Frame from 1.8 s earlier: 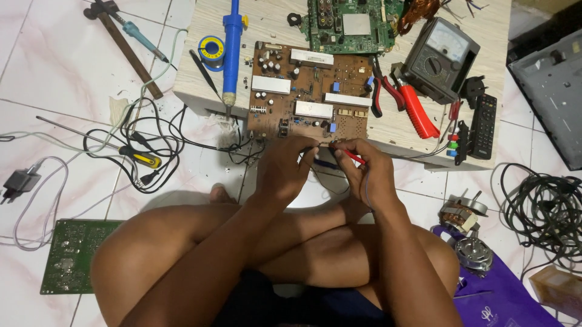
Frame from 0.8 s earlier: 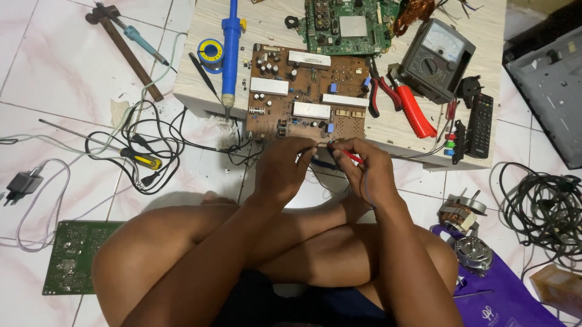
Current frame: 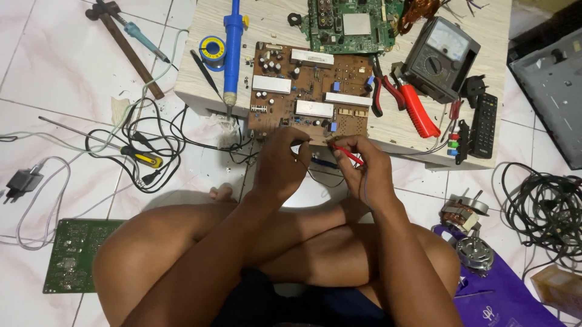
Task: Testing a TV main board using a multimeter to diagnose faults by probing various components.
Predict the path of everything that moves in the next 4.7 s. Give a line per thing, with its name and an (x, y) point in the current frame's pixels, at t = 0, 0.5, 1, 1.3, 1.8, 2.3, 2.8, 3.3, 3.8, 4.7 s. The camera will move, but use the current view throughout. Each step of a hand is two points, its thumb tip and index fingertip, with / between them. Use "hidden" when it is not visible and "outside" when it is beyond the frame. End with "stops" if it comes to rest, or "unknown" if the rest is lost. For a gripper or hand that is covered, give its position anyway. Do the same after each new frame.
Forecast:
red multimeter probe: (348, 154) (343, 154) (339, 154) (338, 153) (337, 152) (337, 151) (337, 150) (344, 148) (340, 144) (334, 141)
black multimeter probe: (296, 148) (292, 145) (292, 147) (292, 147) (291, 145) (291, 144) (290, 143) (293, 147) (308, 148) hidden
left hand: (304, 142)/(307, 137) (298, 142)/(300, 136) (298, 142)/(299, 137) (297, 142)/(299, 138) (298, 142)/(300, 137) (298, 141)/(301, 138) (297, 140)/(300, 138) (303, 144)/(301, 139) (309, 152)/(307, 151) (315, 163)/(312, 169)
right hand: (334, 150)/(333, 143) (328, 154)/(326, 146) (327, 154)/(324, 145) (326, 153)/(323, 145) (325, 153)/(324, 144) (328, 153)/(325, 145) (325, 151)/(323, 144) (329, 144)/(327, 134) (331, 144)/(329, 136) (309, 138)/(306, 135)

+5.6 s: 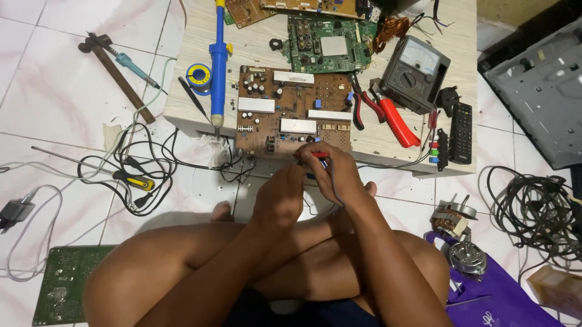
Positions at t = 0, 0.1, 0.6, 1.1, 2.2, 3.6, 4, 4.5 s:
brown circuit board with silver heatsinks: (295, 114) (295, 114) (295, 114) (295, 114) (298, 126) (373, 116) (387, 161) (372, 113)
red multimeter probe: (318, 154) (317, 154) (336, 154) (340, 166) (302, 186) stops
left hand: (305, 178)/(300, 174) (305, 178)/(300, 176) (306, 172)/(308, 161) (317, 191)/(322, 175) (248, 152)/(240, 143) (258, 222)/(266, 210) (282, 225)/(267, 204) (235, 201)/(254, 208)
right hand: (299, 152)/(296, 151) (299, 152)/(296, 152) (316, 155)/(305, 149) (322, 172)/(323, 160) (351, 162)/(346, 163) (415, 193)/(402, 151) (406, 194)/(406, 152) (418, 192)/(404, 153)

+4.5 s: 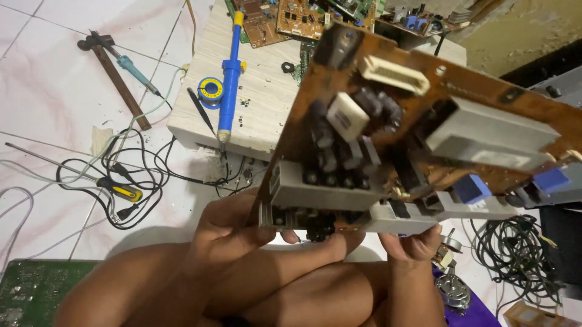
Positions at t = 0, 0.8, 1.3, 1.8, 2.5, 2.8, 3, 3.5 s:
brown circuit board with silver heatsinks: (414, 145) (402, 130) (406, 140) (384, 128) (360, 135) (348, 148) (342, 154) (311, 144)
left hand: (274, 229)/(288, 236) (271, 218)/(274, 189) (273, 216)/(278, 199) (269, 208)/(276, 182) (268, 194)/(260, 171) (267, 180)/(266, 167) (265, 173)/(265, 167) (255, 165)/(249, 163)
right hand: (437, 226)/(421, 185) (438, 227)/(420, 196) (441, 229)/(423, 202) (442, 228)/(419, 205) (444, 226)/(415, 191) (443, 224)/(418, 212) (435, 213)/(417, 207) (379, 184)/(380, 185)

